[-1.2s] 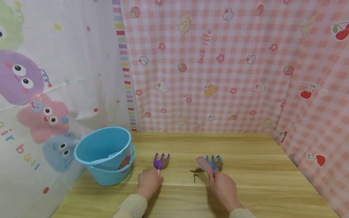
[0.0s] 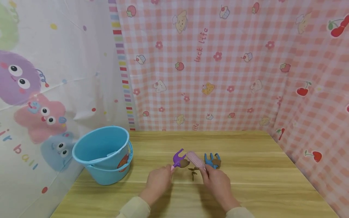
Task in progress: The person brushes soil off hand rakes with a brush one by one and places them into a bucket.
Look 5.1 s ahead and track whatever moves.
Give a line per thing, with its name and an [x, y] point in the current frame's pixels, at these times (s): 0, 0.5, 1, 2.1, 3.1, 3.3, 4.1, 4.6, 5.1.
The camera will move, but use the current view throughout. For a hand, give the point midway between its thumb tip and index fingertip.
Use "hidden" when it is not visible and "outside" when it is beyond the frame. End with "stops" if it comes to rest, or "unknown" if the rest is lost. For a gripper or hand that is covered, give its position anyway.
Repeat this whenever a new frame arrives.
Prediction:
pink brush: [200, 164] [195, 168] [199, 167] [194, 169] [197, 164] [193, 169] [197, 169] [200, 167] [194, 168]
right hand: [200, 168] [196, 170] [201, 170] [195, 172] [197, 168] [193, 172] [197, 171] [200, 170] [196, 170]

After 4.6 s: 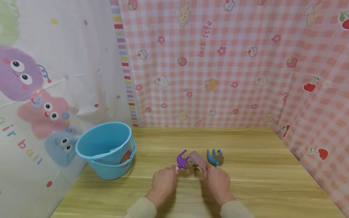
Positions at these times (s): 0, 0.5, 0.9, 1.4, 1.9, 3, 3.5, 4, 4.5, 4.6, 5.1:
pink brush: [202, 163] [196, 165] [201, 164] [206, 162] [199, 164] [198, 166] [194, 168] [195, 167] [195, 165] [192, 167] [196, 168]
right hand: [202, 166] [198, 166] [202, 167] [206, 164] [199, 166] [199, 170] [194, 171] stops

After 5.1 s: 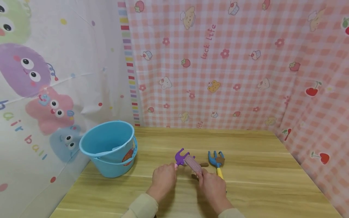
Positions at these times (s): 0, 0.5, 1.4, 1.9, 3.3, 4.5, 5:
purple hand rake with pink handle: [178, 163] [177, 163] [176, 156] [178, 157] [178, 160] stops
pink brush: [197, 168] [197, 167] [205, 157] [195, 162] [208, 163] [195, 165] [195, 164]
right hand: [197, 170] [197, 169] [204, 160] [196, 164] [207, 166] [196, 166] [196, 166]

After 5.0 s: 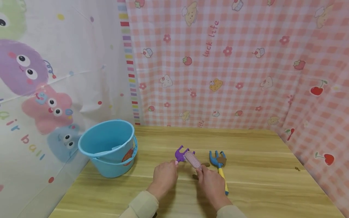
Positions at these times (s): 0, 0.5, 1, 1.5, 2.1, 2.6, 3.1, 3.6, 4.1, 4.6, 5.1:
pink brush: [196, 164] [197, 165] [199, 164] [197, 156] [195, 164] [196, 163] [218, 163] [197, 160] [195, 162] [200, 164] [193, 165]
right hand: [197, 166] [197, 167] [199, 166] [197, 161] [196, 166] [197, 166] [214, 167] [199, 163] [197, 165] [200, 167] [195, 166]

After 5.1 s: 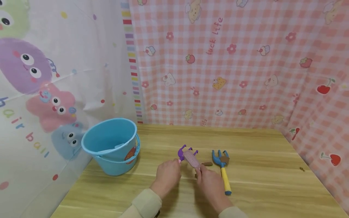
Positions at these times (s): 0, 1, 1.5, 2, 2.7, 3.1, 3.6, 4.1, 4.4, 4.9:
pink brush: [195, 164] [199, 163] [205, 159] [198, 162] [196, 162] [198, 162] [199, 162] [199, 161] [210, 159] [197, 164]
right hand: [197, 165] [200, 166] [204, 163] [199, 164] [197, 164] [199, 164] [199, 164] [200, 163] [208, 161] [199, 166]

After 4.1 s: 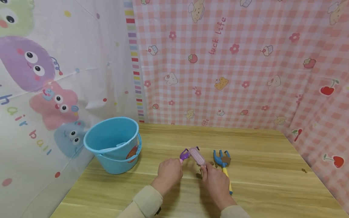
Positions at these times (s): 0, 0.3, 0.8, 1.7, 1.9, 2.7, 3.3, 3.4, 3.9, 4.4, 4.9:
purple hand rake with pink handle: [182, 159] [179, 158] [181, 158] [185, 161] [184, 160] [188, 162] [187, 163] [186, 163] [184, 160] [187, 165] [189, 167]
pink brush: [200, 160] [212, 159] [199, 163] [208, 160] [212, 157] [207, 159] [206, 162] [208, 162] [202, 165] [203, 160] [209, 161]
right hand: [201, 162] [210, 161] [200, 165] [208, 161] [209, 159] [205, 161] [206, 162] [208, 162] [203, 168] [204, 165] [211, 165]

